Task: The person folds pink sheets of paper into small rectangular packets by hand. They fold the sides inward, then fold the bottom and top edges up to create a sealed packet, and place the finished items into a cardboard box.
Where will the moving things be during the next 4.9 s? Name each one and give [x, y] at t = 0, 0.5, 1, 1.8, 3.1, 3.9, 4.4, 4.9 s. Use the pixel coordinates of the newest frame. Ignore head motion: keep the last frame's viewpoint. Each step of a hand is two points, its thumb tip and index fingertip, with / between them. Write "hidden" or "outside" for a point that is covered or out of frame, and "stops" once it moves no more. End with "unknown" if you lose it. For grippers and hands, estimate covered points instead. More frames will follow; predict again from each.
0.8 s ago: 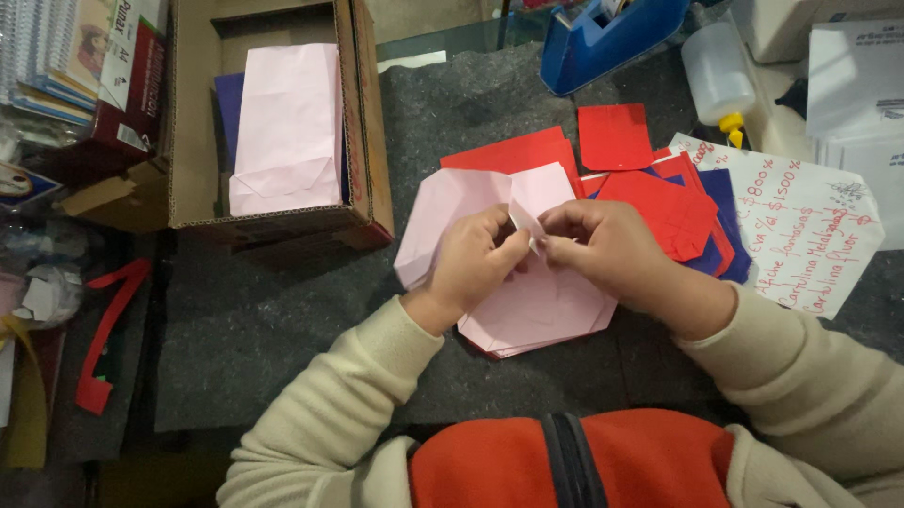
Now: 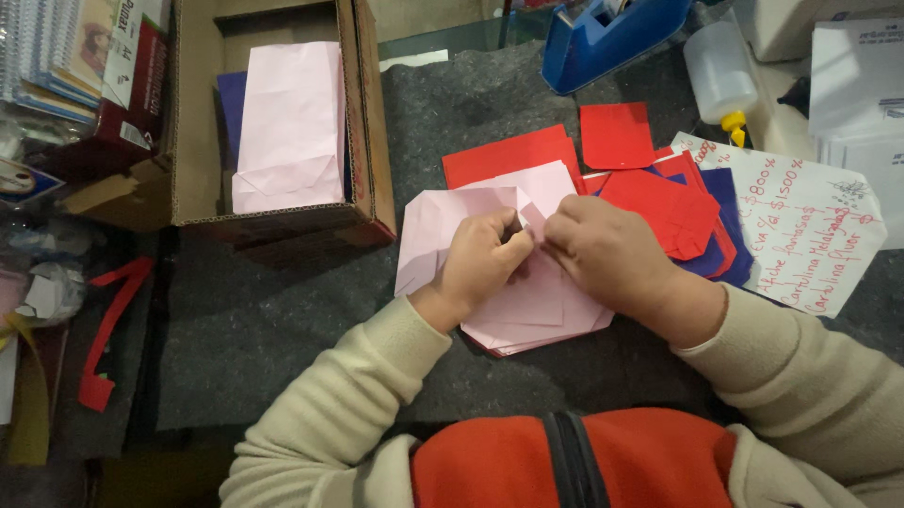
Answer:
left hand: [530, 234]/[525, 250] [528, 232]/[522, 250] [524, 227]/[519, 243] [522, 268]/[511, 263] [520, 260]/[507, 259] [483, 238]/[478, 233] [473, 244]/[479, 233] [523, 293]/[507, 291]
right hand: [546, 248]/[553, 237] [575, 254]/[540, 251] [583, 263]/[537, 259] [576, 262]/[537, 252] [566, 293]/[546, 285] [547, 320]/[528, 287] [537, 362]/[530, 271] [542, 354]/[524, 290]

